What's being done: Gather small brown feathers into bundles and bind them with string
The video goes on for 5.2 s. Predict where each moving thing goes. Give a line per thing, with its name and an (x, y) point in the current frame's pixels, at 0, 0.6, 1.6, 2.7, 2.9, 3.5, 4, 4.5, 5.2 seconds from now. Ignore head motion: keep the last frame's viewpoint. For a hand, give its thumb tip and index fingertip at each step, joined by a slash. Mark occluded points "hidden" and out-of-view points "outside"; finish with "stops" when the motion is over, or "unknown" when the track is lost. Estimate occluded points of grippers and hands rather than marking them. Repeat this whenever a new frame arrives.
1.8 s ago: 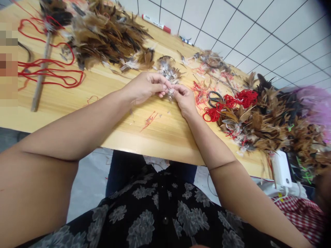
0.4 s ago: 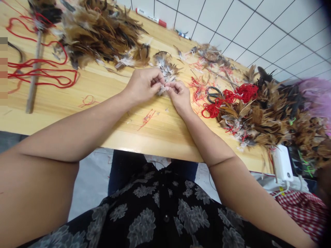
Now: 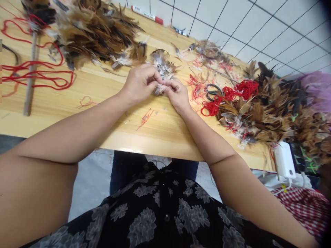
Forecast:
left hand: (163, 87)/(159, 82) (165, 85)/(160, 79) (165, 79)/(153, 77) (164, 82)/(152, 76) (165, 78)/(151, 74) (167, 83)/(155, 83) (165, 87)/(156, 86) (162, 84)/(152, 83) (166, 100)/(158, 94)
right hand: (153, 84)/(158, 86) (158, 85)/(160, 88) (161, 85)/(166, 89) (157, 92)/(162, 95) (162, 88)/(162, 94) (165, 83)/(164, 91) (168, 82)/(166, 89) (169, 84)/(167, 89) (159, 87)/(156, 94)

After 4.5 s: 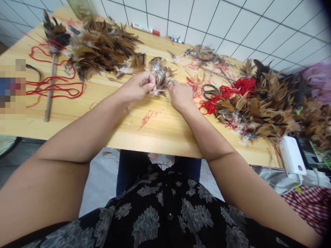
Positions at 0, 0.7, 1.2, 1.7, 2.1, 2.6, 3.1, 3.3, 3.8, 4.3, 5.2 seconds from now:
brown feather bundle: (158, 88) (158, 93) (157, 77) (155, 74) (160, 72) (159, 73) (158, 74) (160, 72) (151, 76) (160, 70) (156, 72)
left hand: (160, 87)/(151, 87) (165, 101)/(158, 96) (168, 92)/(159, 84) (166, 89)/(153, 76) (167, 93)/(157, 85) (168, 91)/(158, 85) (165, 90)/(157, 84) (167, 89)/(158, 79) (166, 87)/(156, 86) (161, 86)/(154, 78) (158, 80)/(149, 77)
right hand: (168, 87)/(166, 92) (158, 90)/(156, 97) (159, 77)/(160, 84) (150, 89)/(158, 96) (162, 86)/(163, 94) (154, 84)/(159, 95) (155, 87)/(159, 95) (159, 85)/(161, 92) (153, 89)/(157, 95) (161, 83)/(163, 89) (160, 86)/(161, 90)

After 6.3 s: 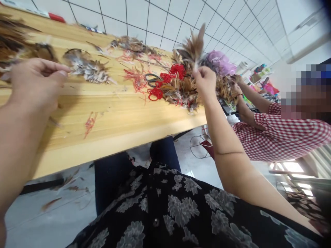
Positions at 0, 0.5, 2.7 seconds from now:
brown feather bundle: (193, 50) (176, 87) hidden
right hand: (192, 67)/(188, 76) (179, 96)/(181, 99) (145, 139)/(141, 144)

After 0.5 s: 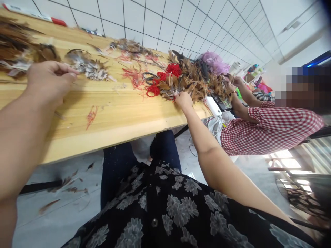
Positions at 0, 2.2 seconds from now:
right hand: (175, 93)/(178, 97) (144, 132)/(140, 138)

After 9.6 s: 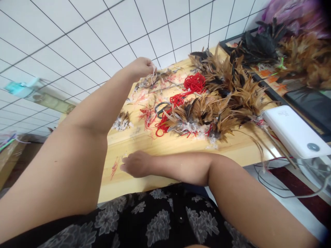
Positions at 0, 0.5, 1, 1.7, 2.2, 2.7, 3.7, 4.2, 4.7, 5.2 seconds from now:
small tuft of loose brown and white feathers: (154, 72) (172, 82) (180, 88) (149, 91) (117, 102) (106, 129) (134, 118) (120, 114) (125, 116) (130, 117)
left hand: (159, 76)/(155, 74) (165, 84)/(167, 83) (175, 91)/(178, 91) (141, 94)/(144, 91) (106, 104)/(113, 100) (105, 133)/(104, 134) (134, 122)/(130, 123) (123, 113)/(118, 122) (122, 113)/(120, 123) (134, 120)/(125, 124)
right hand: (125, 166)/(126, 170) (123, 167)/(126, 170) (125, 167)/(125, 170) (125, 167)/(128, 168) (136, 162)/(137, 164) (145, 150)/(144, 155) (153, 127)/(151, 130) (120, 118)/(126, 120) (131, 120)/(131, 122) (132, 120)/(134, 122)

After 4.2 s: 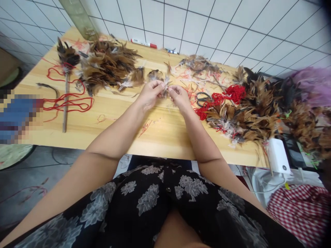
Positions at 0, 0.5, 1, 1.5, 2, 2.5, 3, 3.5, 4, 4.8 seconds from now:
small tuft of loose brown and white feathers: (167, 81) (166, 85) (168, 89) (165, 87) (165, 88) (165, 88) (176, 79) (173, 82) (172, 88) (177, 81)
left hand: (170, 82)/(163, 88) (169, 81)/(162, 90) (170, 93)/(162, 92) (168, 92)/(161, 91) (172, 92)/(163, 92) (172, 92)/(162, 91) (166, 94)/(165, 93) (169, 95)/(166, 94) (169, 93)/(165, 92) (170, 94)/(159, 93)
right hand: (163, 85)/(167, 90) (165, 91)/(165, 93) (167, 92)/(165, 95) (162, 91)/(162, 93) (163, 96)/(163, 97) (157, 95)/(160, 96) (172, 84)/(173, 92) (171, 87)/(172, 92) (167, 90)/(169, 94) (171, 87)/(171, 92)

